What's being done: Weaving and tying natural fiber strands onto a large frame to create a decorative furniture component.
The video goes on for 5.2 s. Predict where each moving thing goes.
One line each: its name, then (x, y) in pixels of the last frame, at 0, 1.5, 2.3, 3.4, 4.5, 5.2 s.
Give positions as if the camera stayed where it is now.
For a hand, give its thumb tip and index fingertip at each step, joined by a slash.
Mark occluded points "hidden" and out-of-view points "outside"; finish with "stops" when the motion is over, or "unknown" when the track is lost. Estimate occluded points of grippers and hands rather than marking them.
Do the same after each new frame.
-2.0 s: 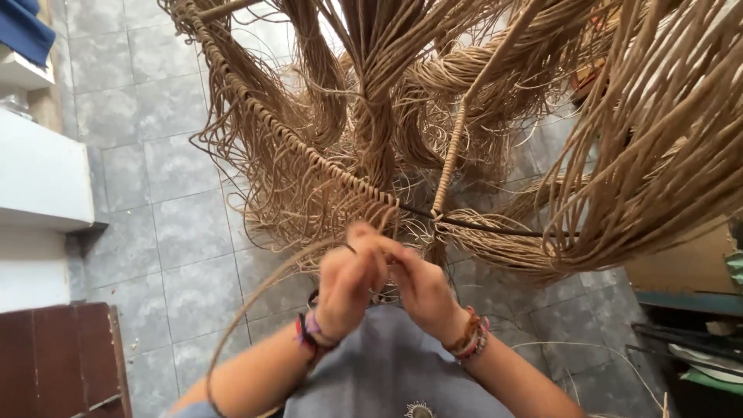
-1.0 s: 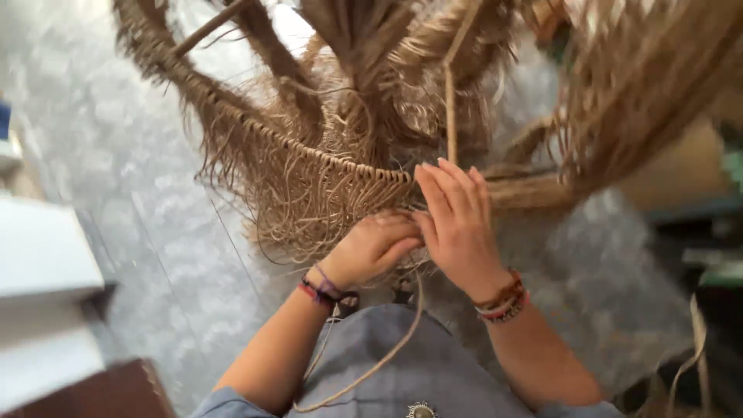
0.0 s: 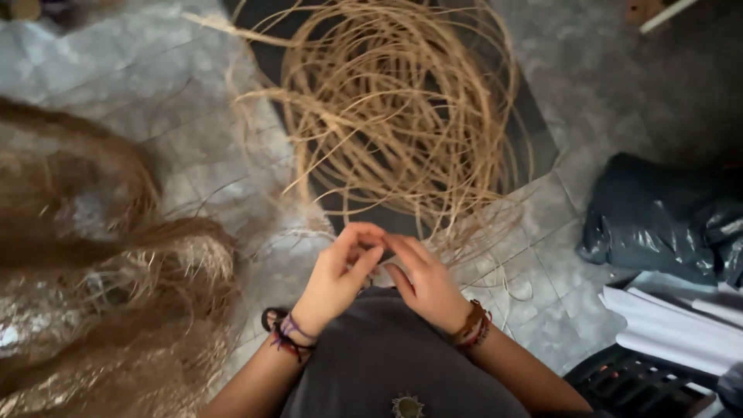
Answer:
tan fiber strand: hidden (407, 193) (466, 182) (489, 151) (522, 197) (514, 135)
left hand: (376, 250)/(381, 236) (326, 162)/(341, 177) (456, 182)/(462, 183) (466, 96)/(463, 125) (535, 173)/(526, 193) (471, 73)/(488, 95)
right hand: (385, 266)/(379, 237) (479, 181)/(470, 201) (480, 180)/(456, 184) (522, 197)/(511, 198) (535, 216)/(515, 208) (564, 238)/(549, 228)

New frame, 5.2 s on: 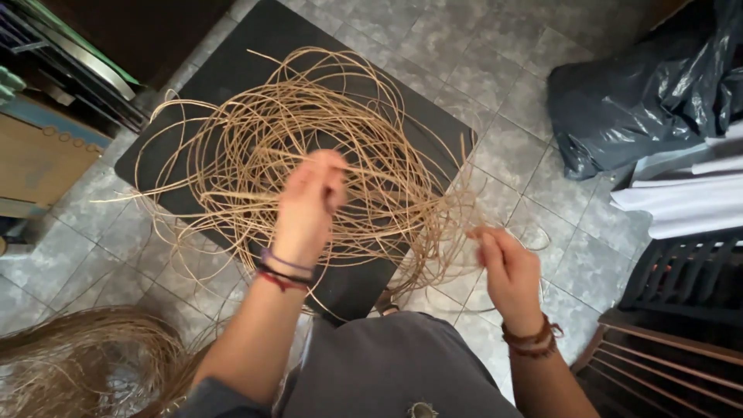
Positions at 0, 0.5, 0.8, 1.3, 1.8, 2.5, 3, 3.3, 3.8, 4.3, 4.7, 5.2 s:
tan fiber strand: (389, 180) (407, 230) (395, 245) (389, 273) (393, 384) outside outside outside outside outside outside outside
left hand: (319, 157)/(343, 168) (373, 201)/(392, 218) (352, 208)/(375, 217) (387, 267)/(406, 266) (444, 399)/(428, 365) outside outside outside outside outside outside outside
right hand: (486, 237)/(471, 232) (455, 246)/(444, 246) (456, 256)/(441, 263) (420, 288)/(431, 313) (429, 370)/(426, 368) outside outside outside outside outside outside outside

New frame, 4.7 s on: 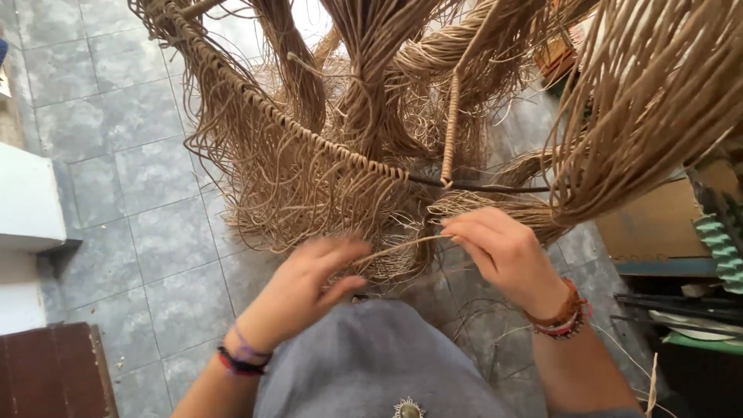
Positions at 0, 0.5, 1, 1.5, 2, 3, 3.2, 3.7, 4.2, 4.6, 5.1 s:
tan fiber strand: (401, 245) (370, 159) (422, 208) (448, 211) (424, 223) (399, 201) (406, 202) (409, 203) (407, 206) (403, 203) (404, 201)
left hand: (367, 278)/(373, 249) (434, 222)/(412, 179) (426, 280)/(412, 284) (447, 180)/(429, 177) (385, 237)/(378, 237) (300, 188)/(315, 177) (317, 198)/(326, 171) (390, 229)/(406, 195) (354, 139)/(374, 194) (309, 103)/(344, 151) (314, 172)/(356, 219)
right hand: (450, 236)/(441, 232) (425, 172)/(422, 169) (423, 236)/(413, 224) (444, 216)/(456, 197) (437, 213)/(429, 222) (423, 224)/(412, 232) (419, 228)/(405, 234) (414, 225)/(395, 230) (418, 216)/(418, 214) (417, 225)/(400, 228) (408, 238)/(396, 240)

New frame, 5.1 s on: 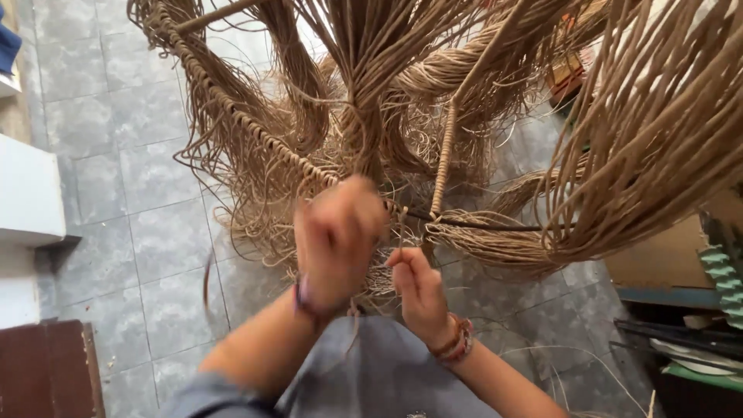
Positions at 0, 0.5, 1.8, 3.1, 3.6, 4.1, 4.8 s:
tan fiber strand: (397, 230) (367, 255) hidden hidden hidden hidden hidden
left hand: (301, 206)/(343, 252) (346, 251)/(336, 301) outside outside outside outside outside
right hand: (401, 264)/(389, 265) (404, 221)/(423, 218) outside outside outside outside outside

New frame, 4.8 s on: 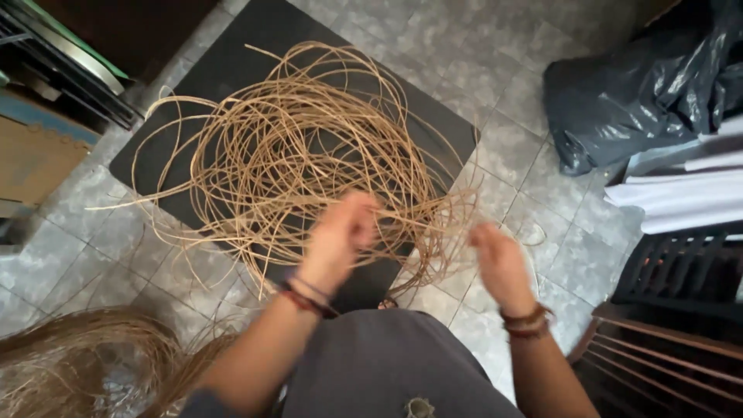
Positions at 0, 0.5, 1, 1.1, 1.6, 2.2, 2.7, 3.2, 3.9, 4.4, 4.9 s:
tan fiber strand: (412, 223) (403, 216) (423, 217) (424, 218) (401, 191) (447, 243) (457, 281) (442, 341) outside outside outside
left hand: (361, 200)/(378, 208) (335, 189)/(348, 197) (408, 211)/(415, 214) (411, 208)/(417, 215) (333, 160)/(353, 169) (426, 223)/(444, 239) (400, 275)/(425, 279) (424, 341)/(449, 328) outside outside outside
right hand: (480, 235)/(467, 240) (502, 231)/(487, 231) (444, 232)/(430, 230) (449, 233)/(432, 227) (494, 236)/(479, 231) (456, 254)/(450, 256) (499, 283)/(497, 296) (457, 324)/(453, 328) outside outside outside

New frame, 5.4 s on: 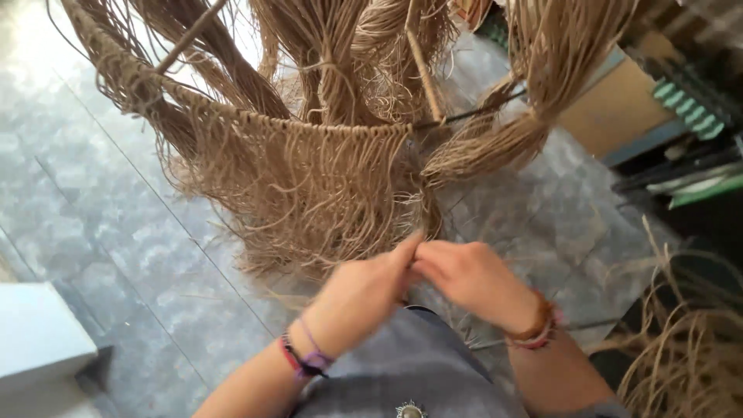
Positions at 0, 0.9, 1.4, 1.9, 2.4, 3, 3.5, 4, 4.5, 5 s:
tan fiber strand: (409, 265) (434, 211) (417, 206) (449, 191) (374, 121) (368, 140) (442, 157) (454, 149) (438, 147) (439, 155)
left hand: (413, 277)/(420, 233) (449, 220)/(428, 175) (383, 221)/(387, 216) (424, 228)/(405, 189) (446, 178)/(413, 143) (443, 157)/(414, 158) (461, 216)/(448, 220) (452, 130)/(446, 137) (434, 158)/(430, 149) (431, 148)/(430, 121)
right hand: (416, 266)/(427, 271) (438, 215)/(433, 215) (455, 194)/(455, 197) (476, 167)/(465, 170) (410, 119)/(404, 117) (418, 124)/(426, 130) (448, 179)/(427, 176) (448, 166)/(452, 157) (437, 161)/(435, 168) (432, 170)/(429, 182)

